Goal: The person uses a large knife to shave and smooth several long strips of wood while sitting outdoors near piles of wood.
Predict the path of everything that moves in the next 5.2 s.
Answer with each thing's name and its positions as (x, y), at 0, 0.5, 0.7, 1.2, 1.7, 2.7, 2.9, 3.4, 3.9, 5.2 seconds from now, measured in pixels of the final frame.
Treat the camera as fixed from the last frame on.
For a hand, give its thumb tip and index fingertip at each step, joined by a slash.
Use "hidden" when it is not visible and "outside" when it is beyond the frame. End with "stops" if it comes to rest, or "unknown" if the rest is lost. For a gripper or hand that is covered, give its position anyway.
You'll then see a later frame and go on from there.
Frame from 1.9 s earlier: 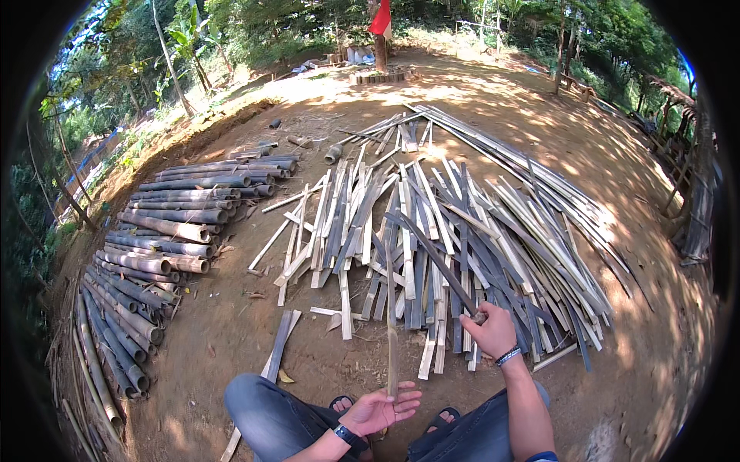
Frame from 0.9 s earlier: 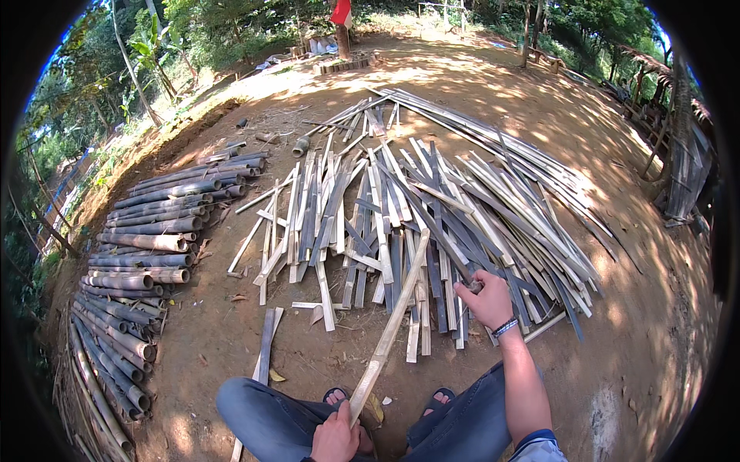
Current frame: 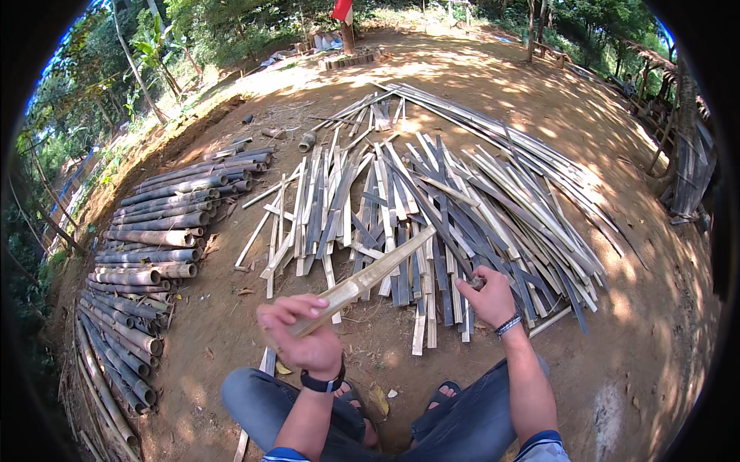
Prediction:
large dark-bladed knife: (430, 215) (415, 241) (412, 240) (393, 256) (289, 370) (310, 348) (302, 366) (298, 370) (301, 371) (304, 368)
long pale bamboo strip: (364, 281) (297, 381) (300, 373) (287, 359) (272, 355) (286, 357) (285, 374) stops
left hand: (267, 320)/(292, 321) (126, 420)/(157, 424) (147, 407)/(181, 411) (159, 377)/(200, 380) (167, 381)/(203, 388) (168, 393)/(206, 400) (159, 411)/(197, 420) (167, 432)/(188, 403) (164, 429)/(184, 400) (171, 438)/(194, 410)
right hand: (464, 283)/(478, 286) (448, 295)/(465, 295) (448, 295)/(466, 296) (429, 309)/(445, 321) (338, 411)/(351, 416) (344, 388)/(349, 393) (340, 407)/(352, 415) (340, 404)/(349, 416) (342, 403)/(346, 415) (344, 404)/(352, 419)

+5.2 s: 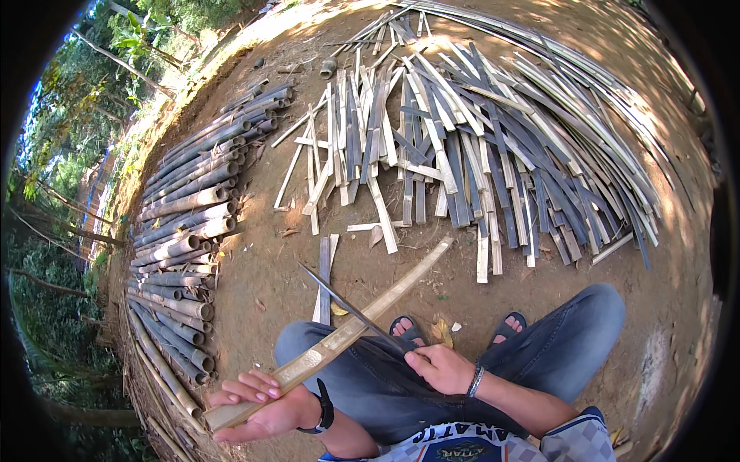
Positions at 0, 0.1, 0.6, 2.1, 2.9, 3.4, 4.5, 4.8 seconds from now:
large dark-bladed knife: (360, 316) (351, 322) (353, 320) (372, 298) (381, 291) (388, 279) (388, 271) (384, 272)
long pale bamboo strip: (341, 338) (344, 340) (345, 341) (337, 337) (337, 332) (330, 321) (334, 313) (334, 312)
left hand: (216, 442)/(236, 401) (218, 445)/(238, 404) (221, 449)/(240, 407) (210, 432)/(231, 395) (205, 424)/(225, 387) (188, 401)/(212, 365) (184, 391)/(208, 360) (184, 387)/(209, 358)
right hand: (408, 356)/(417, 369) (408, 357)/(417, 368) (409, 358)/(416, 367) (413, 340)/(413, 345) (417, 333)/(415, 340) (418, 319)/(415, 335) (418, 304)/(424, 320) (416, 304)/(421, 315)

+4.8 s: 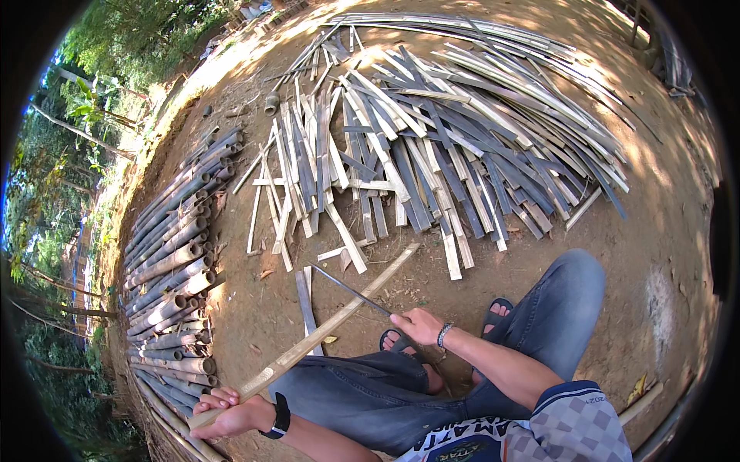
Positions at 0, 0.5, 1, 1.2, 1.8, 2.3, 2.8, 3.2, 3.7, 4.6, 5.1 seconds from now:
large dark-bladed knife: (355, 293) (355, 292) (358, 287) (364, 282) (366, 281) (370, 279) (370, 277) (364, 287) (368, 281) (381, 266) (380, 267)
long pale bamboo strip: (309, 343) (310, 342) (310, 342) (315, 337) (312, 339) (315, 337) (310, 334) (310, 331) (308, 331) stops
left hand: (190, 434)/(206, 405) (190, 437)/(207, 407) (188, 435)/(204, 405) (188, 433)/(205, 405) (189, 435)/(206, 408) (187, 434)/(205, 405) (182, 427)/(198, 398) (176, 422)/(194, 393) (173, 418)/(194, 390) (171, 416)/(192, 388) (169, 414)/(190, 388)
right hand: (392, 317)/(403, 325) (393, 315)/(403, 324) (393, 314)/(403, 321) (395, 311)/(405, 319) (398, 310)/(408, 319) (401, 306)/(413, 315) (401, 305)/(411, 312) (402, 307)/(409, 313) (405, 301)/(413, 310) (409, 293)/(416, 307) (408, 292)/(416, 305)

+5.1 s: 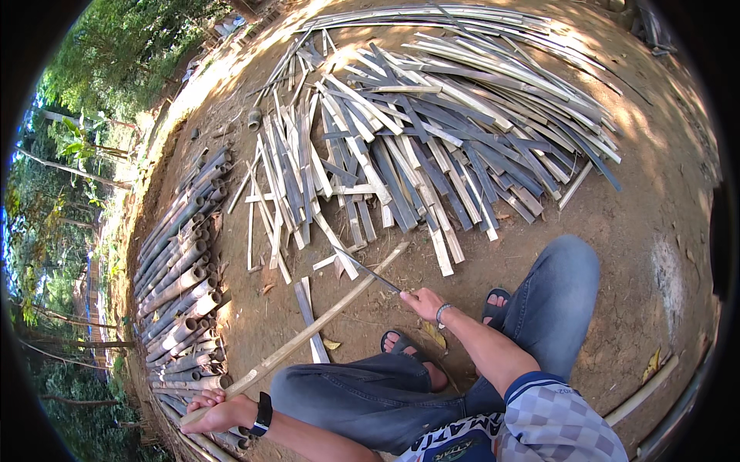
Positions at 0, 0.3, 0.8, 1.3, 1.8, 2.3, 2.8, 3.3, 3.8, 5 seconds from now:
large dark-bladed knife: (370, 271) (376, 265) (370, 278) (388, 260) (387, 258) (372, 267) (395, 251) (391, 256) (342, 284) (330, 335)
long pale bamboo strip: (301, 338) (302, 335) (301, 335) (301, 334) (302, 331) (298, 334) (298, 333) (298, 334) (292, 342) (298, 371)
left hand: (182, 430)/(199, 406) (182, 428)/(198, 403) (181, 431)/(196, 404) (181, 428)/(195, 402) (178, 425)/(193, 400) (177, 426)/(192, 400) (176, 425)/(191, 399) (176, 426)/(190, 399) (181, 431)/(194, 402) outside/(247, 447)
right hand: (400, 293)/(412, 305) (400, 291)/(415, 305) (401, 296)/(413, 307) (404, 286)/(415, 299) (404, 284)/(415, 300) (401, 289)/(412, 300) (410, 277)/(420, 294) (410, 278)/(419, 293) (373, 312)/(390, 326) (375, 364)/(395, 374)

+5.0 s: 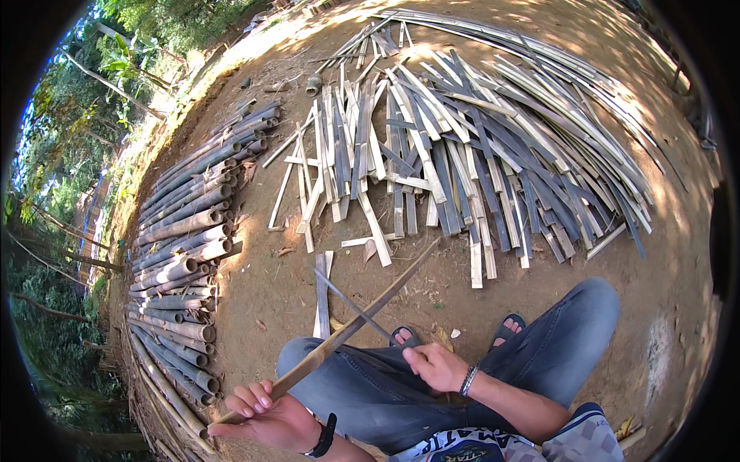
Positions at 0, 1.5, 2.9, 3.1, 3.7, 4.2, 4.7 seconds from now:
large dark-bladed knife: (363, 313) (390, 289) (391, 291) (403, 277) (373, 302) (406, 267) (361, 315)
long pale bamboo strip: (334, 342) (361, 339) (363, 342) (359, 340) (354, 337) (357, 335) (351, 348)
left hand: (212, 428)/(252, 416) (234, 453)/(271, 436) outside/(273, 442) (234, 455)/(269, 436) (224, 444)/(259, 430) (224, 440)/(258, 427) (233, 454)/(268, 434)
right hand: (404, 353)/(415, 369) (423, 328)/(428, 340) (426, 322)/(443, 340) (431, 311)/(445, 327) (419, 325)/(429, 337) (423, 300)/(439, 329) (403, 353)/(413, 366)

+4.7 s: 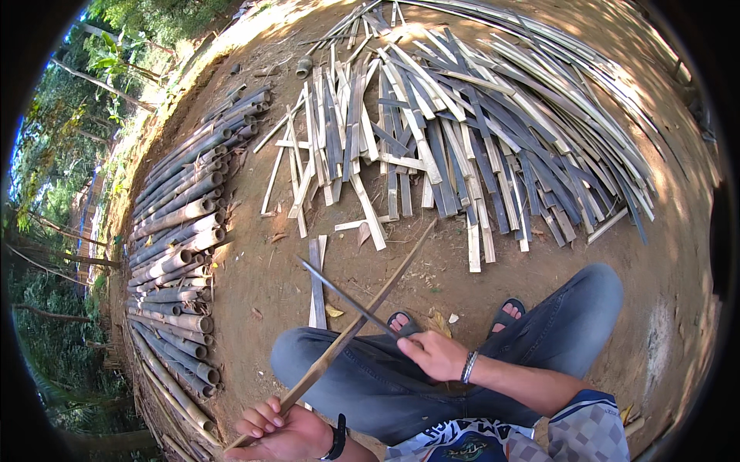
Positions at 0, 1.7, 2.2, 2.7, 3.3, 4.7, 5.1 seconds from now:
large dark-bladed knife: (354, 304) (396, 260) (384, 262) (393, 257) (352, 312) (369, 305) (366, 319)
long pale bamboo strip: (342, 341) (343, 335) (345, 325) (344, 324) (352, 349) (354, 355) (355, 357)
left hand: (227, 454)/(260, 433) (227, 452)/(257, 429) (218, 440)/(247, 419) (215, 442)/(245, 420) outside/(283, 448) outside/(302, 456) outside/(303, 457)
right hand: (398, 344)/(410, 356) (421, 295)/(436, 322) (413, 304)/(422, 329) (417, 292)/(430, 318) (415, 348)/(424, 354) (417, 357)/(428, 364) (420, 365)/(428, 372)

